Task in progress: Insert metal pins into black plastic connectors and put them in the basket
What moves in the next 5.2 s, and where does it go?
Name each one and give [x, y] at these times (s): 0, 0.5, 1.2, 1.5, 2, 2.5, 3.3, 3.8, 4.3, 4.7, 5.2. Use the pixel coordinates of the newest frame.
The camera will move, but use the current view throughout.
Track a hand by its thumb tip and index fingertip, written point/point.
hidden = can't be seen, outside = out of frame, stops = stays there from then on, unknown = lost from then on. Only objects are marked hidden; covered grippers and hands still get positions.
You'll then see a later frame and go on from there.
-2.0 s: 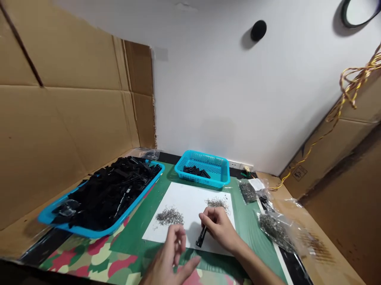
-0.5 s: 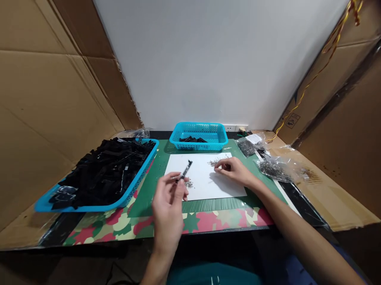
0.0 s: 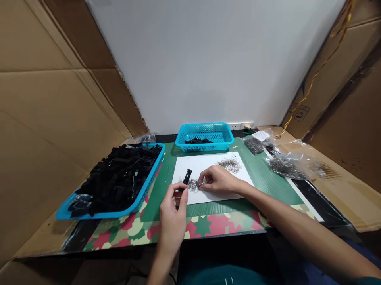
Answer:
black plastic connector: [186, 180] [191, 183] [191, 184] [197, 187] [195, 184] [190, 183] [190, 183] [194, 183] [195, 185] [201, 189] [202, 193]
thin metal rod tool: [202, 184] [203, 178] [206, 173] [205, 188] [204, 188] [202, 187] [207, 204] [208, 208] [207, 201] [213, 200] [216, 194]
left hand: [187, 188]/[187, 187] [193, 190]/[196, 189] [195, 191]/[197, 190] [199, 193]/[204, 192] [194, 190]/[198, 195] [192, 190]/[192, 196] [189, 190]/[185, 180] [193, 194]/[193, 183] [189, 190]/[195, 182] [194, 192]/[202, 187] [200, 197]/[201, 193]
right hand: [201, 188]/[201, 186] [205, 179]/[205, 181] [207, 181]/[209, 184] [199, 195]/[203, 196] [194, 194]/[194, 196] [194, 193]/[193, 196] [201, 192]/[199, 200] [201, 196]/[197, 203] [199, 193]/[195, 196] [206, 189]/[202, 195] [208, 189]/[205, 193]

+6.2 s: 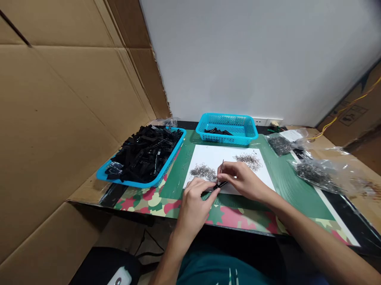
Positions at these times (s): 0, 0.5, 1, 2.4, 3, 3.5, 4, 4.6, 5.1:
black plastic connector: [218, 186] [217, 189] [218, 186] [215, 126] hidden hidden hidden hidden hidden
black plastic connector: hidden hidden hidden hidden hidden hidden [153, 114] [216, 162] [218, 172]
thin metal rod tool: [222, 167] [222, 169] [227, 163] [240, 167] [227, 169] [237, 154] [242, 170] [233, 173] [240, 170]
left hand: [217, 188]/[219, 185] [218, 190]/[221, 186] [218, 188]/[221, 183] [219, 126]/[219, 125] [165, 139]/[163, 139] [158, 126]/[157, 126] [155, 109]/[154, 109] [223, 159]/[218, 163] [223, 172]/[222, 173]
right hand: [217, 174]/[219, 180] [219, 177]/[221, 184] [222, 168]/[224, 174] [244, 169]/[242, 171] [235, 165]/[236, 171] [238, 159]/[240, 163] [246, 171]/[245, 171] [239, 172]/[240, 175] [241, 170]/[241, 171]

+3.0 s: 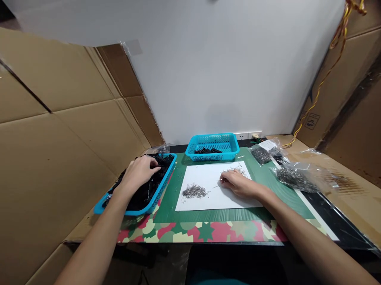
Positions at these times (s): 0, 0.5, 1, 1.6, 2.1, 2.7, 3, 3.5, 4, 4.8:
black plastic connector: hidden hidden [146, 150] [201, 181] [206, 191] [208, 192] [207, 190] [209, 189] [214, 191] [216, 194]
thin metal rod tool: [217, 186] [222, 171] [231, 185] [223, 189] [228, 185] [224, 185] [222, 185] [217, 185] [225, 183] hidden
left hand: [159, 167]/[158, 167] [152, 157]/[152, 157] [147, 146]/[147, 145] [206, 178]/[204, 182] [210, 190]/[210, 191] [214, 191]/[219, 194] [211, 188]/[214, 194] [212, 188]/[216, 190] [216, 193]/[220, 189] [220, 197]/[222, 192]
right hand: [224, 182]/[225, 187] [223, 175]/[226, 179] [234, 185]/[234, 186] [229, 188]/[230, 191] [229, 185]/[229, 186] [213, 193]/[218, 193] [213, 191]/[216, 192] [217, 188]/[219, 189] [227, 186]/[228, 189] [226, 186]/[225, 190]

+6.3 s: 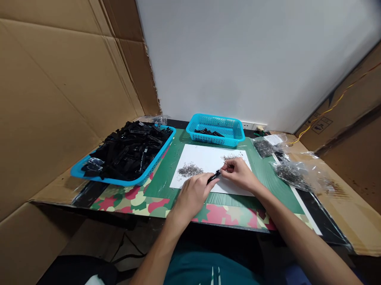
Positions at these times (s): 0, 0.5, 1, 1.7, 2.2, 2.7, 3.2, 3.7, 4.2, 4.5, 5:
black plastic connector: [213, 177] [213, 177] [213, 178] [214, 179] [214, 178] [214, 178] [215, 178] [215, 177] [188, 157] [194, 158] [199, 158]
thin metal rod tool: hidden hidden [222, 171] hidden hidden [229, 157] [228, 158] [225, 160] [213, 165] [210, 168] [213, 160]
left hand: [217, 180]/[217, 176] [217, 180]/[216, 175] [217, 181]/[216, 176] [217, 182]/[217, 178] [218, 183]/[217, 180] [217, 182]/[218, 177] [218, 182]/[218, 178] [218, 181]/[220, 174] [190, 160]/[193, 154] [194, 162]/[198, 155] [200, 166]/[206, 161]
right hand: [223, 171]/[225, 176] [223, 172]/[225, 176] [224, 174]/[226, 176] [223, 173]/[226, 176] [223, 173]/[226, 178] [223, 161]/[222, 163] [220, 162]/[224, 166] [219, 165]/[222, 169] [212, 167]/[209, 168] [209, 172]/[208, 174] [213, 166]/[213, 168]

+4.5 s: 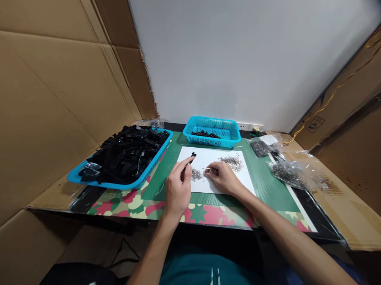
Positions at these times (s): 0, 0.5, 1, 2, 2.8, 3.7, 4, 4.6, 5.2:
black plastic connector: [190, 161] [195, 161] [197, 163] [205, 166] [207, 166] [208, 166] [210, 168] stops
thin metal rod tool: [207, 169] [209, 161] [206, 168] [212, 184] [213, 181] [215, 177] stops
left hand: [190, 164]/[194, 157] [195, 168]/[202, 163] [201, 171]/[203, 174] [201, 176]/[206, 159] [201, 178]/[209, 159] [203, 179]/[210, 161] [205, 179]/[214, 166] [206, 179]/[213, 172] [206, 180]/[212, 172]
right hand: [206, 173]/[205, 175] [209, 167]/[209, 170] [204, 170]/[203, 173] [211, 176]/[208, 181] [210, 175]/[209, 178] [212, 173]/[207, 176] [214, 173]/[207, 173] [211, 176]/[209, 178] [213, 181]/[212, 181]

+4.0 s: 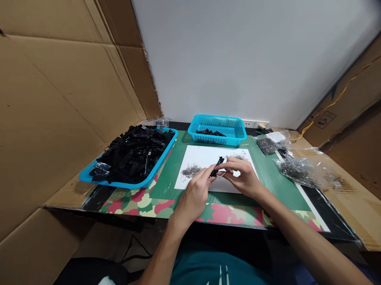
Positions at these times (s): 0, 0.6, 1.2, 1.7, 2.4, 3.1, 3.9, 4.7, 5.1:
black plastic connector: [217, 166] [218, 168] [217, 168] [218, 170] [220, 168] [221, 169] [218, 172] [220, 179] [221, 179]
thin metal rod tool: [223, 176] [223, 176] [223, 176] [224, 176] [225, 185] [229, 187] [225, 173] [228, 158] [225, 159]
left hand: [212, 177]/[222, 163] [213, 177]/[220, 170] [213, 178]/[219, 170] [212, 179]/[220, 173] [212, 178]/[222, 167] [212, 176]/[223, 169] [217, 175]/[223, 169] [221, 181]/[221, 180] [221, 182]/[220, 184]
right hand: [222, 170]/[215, 171] [219, 174]/[216, 176] [221, 179]/[220, 179] [220, 179]/[222, 182] [225, 183]/[224, 186] [224, 183]/[227, 189] [226, 173]/[222, 175] [221, 165]/[224, 164] [218, 167]/[222, 172]

